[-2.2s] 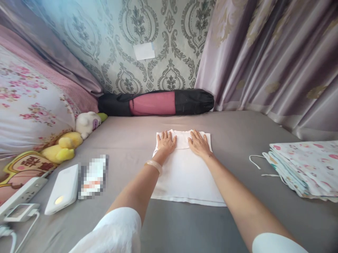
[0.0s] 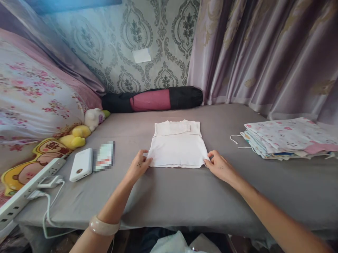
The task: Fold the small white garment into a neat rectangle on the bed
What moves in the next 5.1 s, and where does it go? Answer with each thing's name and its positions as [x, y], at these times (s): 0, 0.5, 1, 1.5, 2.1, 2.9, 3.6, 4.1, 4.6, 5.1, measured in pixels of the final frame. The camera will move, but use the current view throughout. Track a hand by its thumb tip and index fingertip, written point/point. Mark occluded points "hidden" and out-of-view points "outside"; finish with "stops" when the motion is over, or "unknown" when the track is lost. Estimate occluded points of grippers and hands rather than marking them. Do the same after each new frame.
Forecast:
small white garment: [177, 145] [178, 145] [178, 143] [179, 149] [178, 140] [178, 134] stops
left hand: [152, 158]/[149, 153] [157, 160]/[156, 159] [151, 158]/[152, 155] [149, 166]/[149, 171] [151, 140]/[152, 143] [160, 131]/[160, 125] [171, 137]/[165, 132] [161, 135]/[157, 135] [155, 138]/[153, 140] [155, 136]/[153, 135]
right hand: [206, 160]/[208, 159] [205, 166]/[201, 156] [213, 155]/[206, 153] [219, 167]/[211, 165] [208, 139]/[205, 139] [193, 133]/[193, 124] [188, 135]/[188, 131] [201, 133]/[202, 131] stops

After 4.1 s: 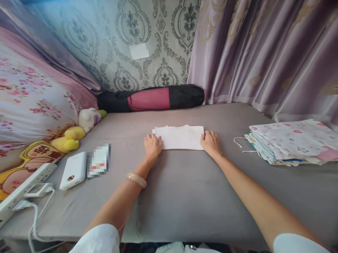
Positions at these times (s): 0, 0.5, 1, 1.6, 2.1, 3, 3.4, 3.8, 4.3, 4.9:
left hand: [160, 137]/[156, 137] [153, 141]/[151, 143] [154, 139]/[152, 137] [175, 135]/[175, 129] [174, 133]/[171, 128] [172, 133]/[165, 129] [169, 132]/[161, 130] [166, 133]/[161, 130] [163, 134]/[158, 130] [171, 135]/[165, 131]
right hand: [202, 135]/[204, 133] [204, 136]/[204, 137] [204, 134]/[204, 135] [178, 136]/[176, 129] [179, 135]/[177, 129] [184, 134]/[187, 128] [188, 133]/[193, 128] [193, 131]/[197, 127] [196, 132]/[200, 128] [188, 133]/[192, 128]

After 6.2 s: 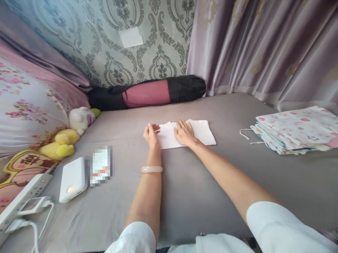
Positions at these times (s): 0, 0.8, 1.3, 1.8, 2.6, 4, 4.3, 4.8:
left hand: [149, 123]/[155, 125] [139, 128]/[144, 128] [139, 128]/[143, 129] [136, 128]/[141, 129] [131, 131]/[135, 131] [168, 132]/[168, 126] [173, 133]/[171, 127] [174, 133]/[172, 127]
right hand: [176, 129]/[177, 123] [167, 131]/[170, 125] [163, 130]/[166, 124] [159, 132]/[161, 125] [152, 138]/[153, 131] [172, 131]/[171, 125] [180, 131]/[180, 124] [184, 130]/[183, 123]

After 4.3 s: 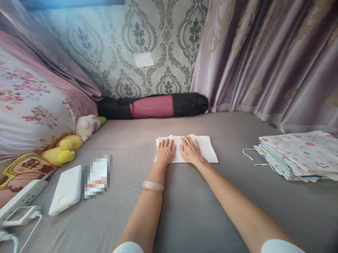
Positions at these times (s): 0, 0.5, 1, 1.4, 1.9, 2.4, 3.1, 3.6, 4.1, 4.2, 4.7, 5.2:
left hand: [174, 147]/[173, 141] [176, 147]/[174, 141] [178, 148]/[174, 141] [178, 149]/[174, 141] [171, 145]/[167, 141] [185, 150]/[180, 142] [182, 145]/[179, 139] [182, 144]/[182, 139] [176, 142]/[172, 137] [174, 141]/[171, 136] [168, 140]/[168, 140] [165, 140]/[167, 137]
right hand: [182, 145]/[182, 138] [186, 144]/[186, 138] [191, 145]/[193, 138] [196, 143]/[200, 138] [203, 143]/[206, 138] [188, 147]/[189, 140] [187, 143]/[186, 137] [186, 143]/[185, 137] [193, 140]/[195, 135] [195, 139]/[197, 134] [199, 140]/[199, 138] [201, 138]/[200, 136]

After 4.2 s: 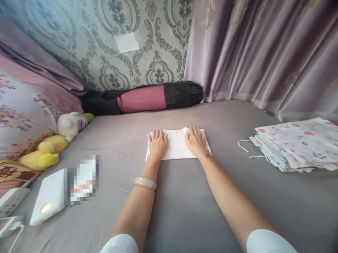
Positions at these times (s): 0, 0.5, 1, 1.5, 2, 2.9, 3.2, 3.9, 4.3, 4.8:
small white garment: [177, 144] [177, 144] [177, 144] [177, 144] [177, 126] [178, 149] [178, 148] stops
left hand: [166, 136]/[163, 131] [160, 136]/[160, 135] [157, 136]/[159, 132] [154, 136]/[157, 133] [148, 115]/[152, 114] [148, 160]/[158, 156] [147, 158]/[157, 155] [174, 147]/[174, 141] [178, 146]/[177, 139] [181, 142]/[179, 136]
right hand: [188, 133]/[190, 128] [193, 134]/[193, 131] [195, 131]/[194, 129] [197, 129]/[194, 128] [203, 113]/[199, 112] [210, 156]/[199, 153] [213, 156]/[199, 154] [185, 147]/[181, 141] [182, 148]/[178, 139] [184, 143]/[181, 136]

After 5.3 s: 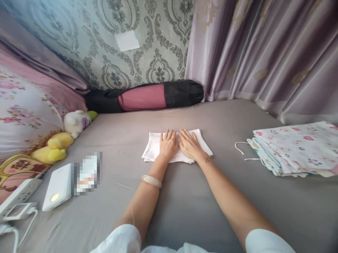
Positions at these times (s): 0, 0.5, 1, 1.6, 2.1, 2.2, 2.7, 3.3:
left hand: [176, 140]/[177, 134] [175, 139]/[172, 133] [169, 138]/[164, 133] [157, 136]/[152, 132] [156, 137]/[150, 133] [156, 137]/[150, 133] [164, 146]/[158, 140] [154, 149]/[149, 145]
right hand: [181, 141]/[178, 134] [183, 140]/[181, 133] [186, 139]/[186, 132] [194, 136]/[197, 130] [195, 136]/[198, 130] [195, 136]/[198, 130] [190, 141]/[195, 134] [176, 144]/[179, 136]

